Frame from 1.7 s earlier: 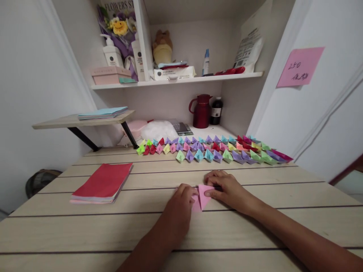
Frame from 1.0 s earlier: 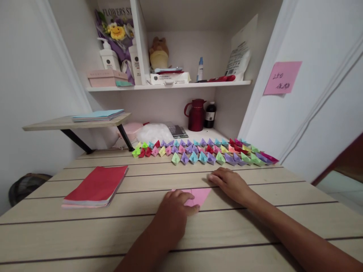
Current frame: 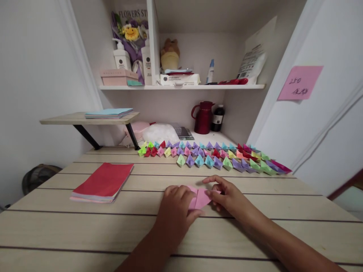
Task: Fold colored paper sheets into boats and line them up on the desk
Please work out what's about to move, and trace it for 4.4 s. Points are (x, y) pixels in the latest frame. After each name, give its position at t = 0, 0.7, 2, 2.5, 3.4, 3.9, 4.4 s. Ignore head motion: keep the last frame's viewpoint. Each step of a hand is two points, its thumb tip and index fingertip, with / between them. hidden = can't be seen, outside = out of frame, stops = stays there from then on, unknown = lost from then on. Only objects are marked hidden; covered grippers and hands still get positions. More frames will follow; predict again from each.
pink folded paper: (199, 197) (188, 187) (204, 199) (202, 201) (201, 198) (201, 199) (204, 207)
left hand: (202, 214)/(199, 200) (184, 184)/(187, 186) (198, 225)/(204, 203) (199, 230)/(204, 211) (199, 228)/(208, 212) (198, 227)/(208, 214) (194, 231)/(212, 225)
right hand: (204, 191)/(203, 185) (199, 207)/(193, 180) (224, 203)/(204, 188) (212, 200)/(211, 201) (220, 180)/(222, 182) (218, 191)/(212, 182) (203, 205)/(203, 196)

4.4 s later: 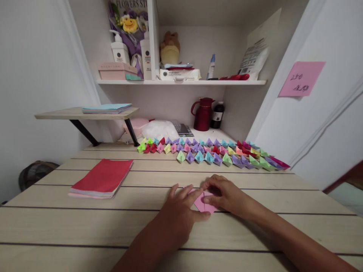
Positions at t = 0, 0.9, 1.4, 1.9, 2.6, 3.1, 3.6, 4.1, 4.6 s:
pink folded paper: (204, 202) (201, 187) (200, 183) (203, 187) (185, 177) (187, 180) (197, 187) (204, 191) (209, 209)
left hand: (194, 225)/(212, 219) (192, 190)/(183, 173) (198, 192)/(196, 196) (193, 188)/(192, 195) (177, 175)/(177, 183) (181, 175)/(178, 184) (188, 179)/(186, 191) (194, 184)/(189, 197) (198, 194)/(198, 181)
right hand: (203, 200)/(203, 192) (205, 187)/(207, 183) (205, 186)/(207, 181) (201, 189)/(201, 189) (206, 164)/(200, 183) (206, 182)/(202, 163) (210, 174)/(204, 162) (207, 183)/(205, 163) (209, 199)/(206, 192)

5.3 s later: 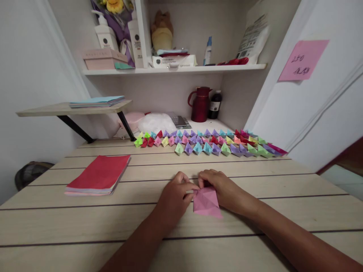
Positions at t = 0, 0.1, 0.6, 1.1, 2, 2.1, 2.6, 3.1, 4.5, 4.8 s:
pink folded paper: (206, 202) (211, 205) (223, 209) (199, 196) (203, 200) (204, 200) (205, 200) (203, 200) (201, 199) (202, 203)
left hand: (192, 196)/(205, 191) (193, 196)/(206, 194) (190, 196)/(206, 199) (184, 193)/(201, 186) (186, 189)/(195, 182) (191, 197)/(199, 194) (202, 221)/(198, 200) (198, 202)/(196, 201) (191, 194)/(188, 196) (190, 194)/(188, 197)
right hand: (208, 192)/(204, 192) (213, 194)/(202, 192) (229, 200)/(216, 200) (210, 191)/(202, 187) (204, 189)/(195, 184) (205, 188)/(196, 184) (220, 214)/(204, 199) (211, 191)/(208, 194) (203, 192)/(206, 190) (203, 191)/(207, 191)

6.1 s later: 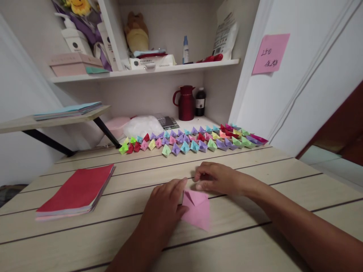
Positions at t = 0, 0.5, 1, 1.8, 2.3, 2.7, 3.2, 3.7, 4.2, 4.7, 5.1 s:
pink folded paper: (196, 209) (194, 207) (188, 207) (187, 203) (185, 200) (185, 202) (184, 204) (183, 208) (178, 206) stops
left hand: (183, 207)/(187, 181) (181, 203)/(181, 188) (183, 204)/(180, 196) (177, 200)/(179, 205) (174, 199)/(175, 203) (175, 200)/(175, 204) (180, 200)/(176, 202) (180, 198)/(174, 207) (169, 203)/(167, 203) (161, 192)/(163, 186) (169, 203)/(170, 190)
right hand: (198, 189)/(197, 183) (201, 205)/(194, 192) (191, 202)/(186, 187) (188, 194)/(183, 182) (187, 181)/(183, 183) (184, 191)/(178, 184) (188, 184)/(186, 186) (181, 189)/(185, 192) (179, 180)/(182, 188) (178, 194)/(181, 190) (178, 191)/(180, 187)

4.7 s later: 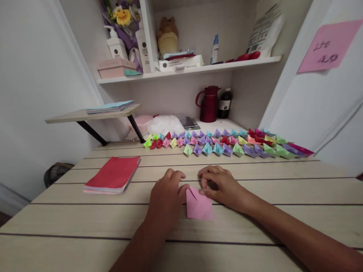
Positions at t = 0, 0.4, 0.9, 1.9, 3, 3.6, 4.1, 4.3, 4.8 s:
pink folded paper: (199, 204) (200, 203) (202, 202) (200, 203) (206, 186) (204, 182) (204, 196) (205, 195) (204, 190)
left hand: (186, 187)/(187, 182) (192, 199)/(193, 187) (199, 202)/(196, 186) (194, 199)/(189, 199) (207, 197)/(206, 192) (180, 177)/(187, 174) (196, 199)/(203, 201) (199, 202)/(202, 198) (197, 197)/(198, 197)
right hand: (201, 192)/(205, 190) (202, 189)/(203, 186) (200, 194)/(200, 186) (198, 192)/(197, 187) (206, 185)/(203, 185) (211, 178)/(206, 181) (212, 198)/(205, 199) (217, 194)/(209, 194) (214, 197)/(215, 195)

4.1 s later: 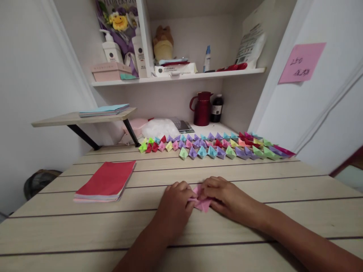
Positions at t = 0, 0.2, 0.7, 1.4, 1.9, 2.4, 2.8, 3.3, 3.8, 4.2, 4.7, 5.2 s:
pink folded paper: (201, 199) (202, 198) (201, 193) (201, 192) (199, 194) (199, 192) (196, 192) (200, 172) (198, 175) (196, 180) (194, 181) (198, 186)
left hand: (194, 203)/(200, 204) (196, 205)/(199, 201) (194, 200)/(195, 201) (193, 195)/(190, 198) (196, 198)/(200, 189) (195, 193)/(198, 195) (196, 192)/(198, 198) (193, 185)/(194, 182) (193, 189)/(199, 185) (200, 186)/(203, 190) (189, 186)/(196, 186) (190, 194)/(194, 194)
right hand: (208, 200)/(202, 202) (214, 197)/(206, 197) (211, 200)/(211, 197) (209, 194)/(208, 187) (207, 193)/(197, 189) (205, 197)/(198, 191) (199, 191)/(198, 192) (206, 171)/(211, 180) (205, 174)/(208, 180) (205, 181)/(203, 184) (202, 187)/(198, 187) (204, 188)/(201, 188)

